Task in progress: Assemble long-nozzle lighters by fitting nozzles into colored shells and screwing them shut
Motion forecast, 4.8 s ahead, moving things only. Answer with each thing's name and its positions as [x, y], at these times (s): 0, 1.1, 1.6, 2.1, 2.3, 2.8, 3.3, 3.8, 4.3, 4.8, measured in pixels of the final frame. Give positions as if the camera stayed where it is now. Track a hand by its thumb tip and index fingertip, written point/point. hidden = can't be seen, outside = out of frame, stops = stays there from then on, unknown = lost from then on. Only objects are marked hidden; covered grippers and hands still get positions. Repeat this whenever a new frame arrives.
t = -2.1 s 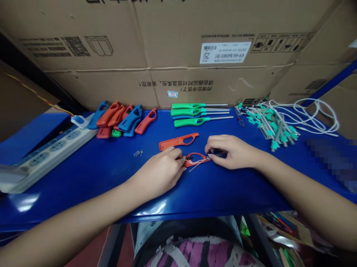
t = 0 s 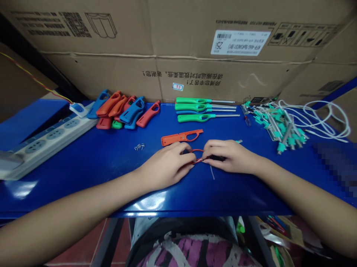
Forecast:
orange lighter shell half with wiring: [196, 158] [195, 158] [196, 156] [195, 154] [195, 154] [191, 155] [189, 156] stops
metal nozzle with green collar: [237, 142] hidden hidden [230, 154] [229, 154] [229, 157] [232, 153] [236, 148] [239, 144] [239, 146]
small green trigger piece: hidden hidden hidden hidden hidden [236, 110] [197, 151] [198, 152] [195, 153] [194, 154]
left hand: [193, 164]/[195, 165] [193, 165]/[195, 164] [192, 163]/[195, 162] [188, 157]/[193, 157] [186, 157]/[192, 153] [186, 158]/[191, 149] [189, 160]/[191, 154] stops
right hand: [207, 161]/[202, 161] [209, 161]/[204, 161] [212, 153]/[204, 151] [251, 121]/[254, 117] [259, 123]/[265, 119] [240, 114]/[240, 117] [206, 152]/[204, 154] [207, 151]/[204, 154] [204, 153]/[202, 156] [206, 155]/[203, 158]

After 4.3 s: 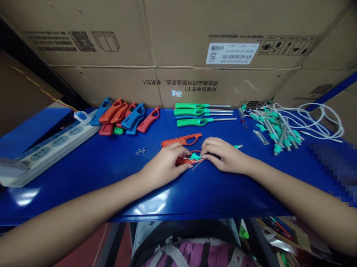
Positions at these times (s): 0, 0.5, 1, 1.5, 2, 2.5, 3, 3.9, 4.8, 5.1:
orange lighter shell half with wiring: [189, 160] [188, 161] [189, 160] [198, 159] [197, 159] [197, 157] [194, 158] [190, 158] stops
metal nozzle with green collar: [236, 147] [236, 148] [230, 151] [223, 153] [219, 155] [224, 154] [230, 154] [247, 150] stops
small clear gas tank: [261, 137] [261, 137] [261, 137] [261, 137] [261, 137] [261, 137] [260, 135] [195, 154] [193, 150] [187, 143]
left hand: [191, 164]/[191, 158] [191, 164]/[192, 158] [192, 166]/[196, 151] [193, 169]/[201, 159] [192, 167]/[201, 160] [191, 165]/[201, 159] [186, 162]/[193, 153] [196, 163]/[199, 151] [194, 159]/[194, 155] [192, 147]/[189, 150]
right hand: [203, 156]/[202, 159] [205, 158]/[202, 161] [208, 151]/[200, 148] [223, 130]/[216, 127] [215, 148]/[219, 148] [214, 145]/[213, 138] [254, 130]/[263, 131] [193, 161]/[192, 154] [203, 153]/[198, 152] [199, 167]/[197, 168]

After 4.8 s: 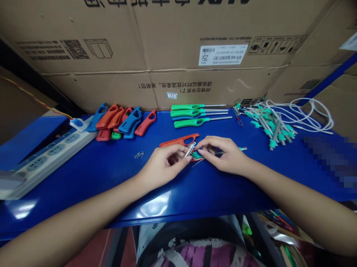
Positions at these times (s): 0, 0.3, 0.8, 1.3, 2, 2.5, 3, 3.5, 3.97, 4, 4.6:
small clear gas tank: [190, 150] [184, 144] [186, 146] [188, 151] stops
left hand: [192, 159]/[192, 155] [190, 147]/[188, 151] [190, 150]/[191, 147] [191, 155]/[193, 151] [191, 154]/[193, 152] [192, 156]/[195, 152] [193, 159]/[194, 156] [193, 159]/[196, 155] stops
right hand: [201, 153]/[196, 151] [198, 166]/[196, 167] [199, 150]/[199, 150] [198, 151]/[196, 152] [199, 148]/[198, 150] [197, 149]/[201, 153] stops

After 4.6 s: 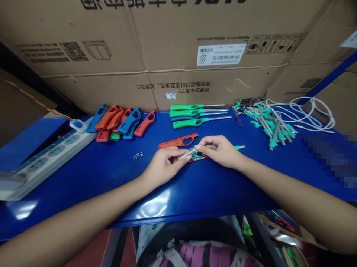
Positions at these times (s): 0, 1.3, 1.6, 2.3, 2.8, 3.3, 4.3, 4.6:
metal nozzle with green collar: [237, 148] [237, 148] [241, 149] [239, 150] [234, 151] [230, 151] hidden hidden
small clear gas tank: [187, 154] [187, 151] [182, 154] [181, 156] [181, 158] [182, 157] [181, 158] [178, 158]
left hand: [191, 157]/[194, 152] [190, 157]/[194, 153] [183, 158]/[186, 153] [179, 159]/[181, 160] [179, 159]/[181, 160] [181, 160]/[183, 160] [182, 160]/[182, 160] [185, 163]/[186, 157]
right hand: [194, 149]/[199, 152] [194, 145]/[200, 152] [199, 137]/[195, 145] [199, 138]/[196, 144] [195, 149]/[189, 150] [195, 160]/[185, 158] [199, 155]/[197, 155] [199, 159]/[198, 155]

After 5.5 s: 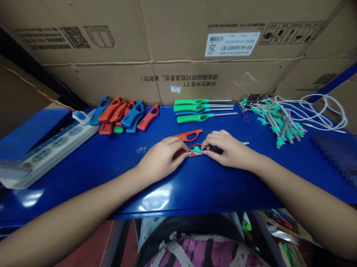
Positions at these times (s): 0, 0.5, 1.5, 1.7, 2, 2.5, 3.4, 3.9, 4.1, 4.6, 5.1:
orange lighter shell cover half: [182, 137] [182, 137] [182, 137] [182, 137] [182, 137] [185, 135] [191, 150] [190, 151] [190, 150] [191, 150] [193, 147]
left hand: [188, 154]/[188, 154] [187, 154]/[187, 154] [190, 160]/[200, 156] [182, 144]/[188, 141] [175, 143]/[175, 137] [177, 138]/[180, 137] [186, 159]/[184, 150] [185, 159]/[185, 150] [185, 159]/[185, 151] [182, 159]/[182, 153] [189, 154]/[185, 150]
right hand: [204, 152]/[203, 152] [208, 152]/[207, 152] [212, 150]/[209, 153] [212, 142]/[205, 143] [210, 141]/[203, 138] [210, 139]/[203, 123] [203, 154]/[202, 146] [205, 155]/[208, 147] [206, 154]/[209, 148] [207, 152]/[212, 149] [208, 149]/[214, 149]

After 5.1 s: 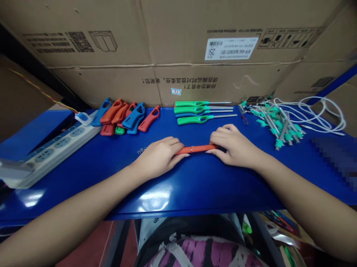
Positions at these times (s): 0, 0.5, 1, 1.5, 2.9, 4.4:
orange lighter shell half with wiring: [193, 151] [193, 154] [192, 147] [192, 146] [193, 147] [181, 139]
orange lighter shell cover half: [193, 148] [193, 151] [192, 144] [193, 141] [194, 144] [181, 137]
metal nozzle with green collar: hidden hidden hidden hidden [256, 139] [210, 132]
small green trigger piece: [197, 149] [199, 149] [200, 149] [206, 148] hidden hidden
left hand: [189, 155]/[185, 151] [192, 159]/[187, 155] [190, 151]/[188, 148] [191, 155]/[190, 137] [189, 153]/[190, 147] [177, 144]/[175, 142]
right hand: [208, 151]/[214, 150] [205, 155]/[210, 153] [207, 146]/[209, 146] [208, 144]/[213, 150] [210, 145]/[209, 146] [219, 132]/[216, 129]

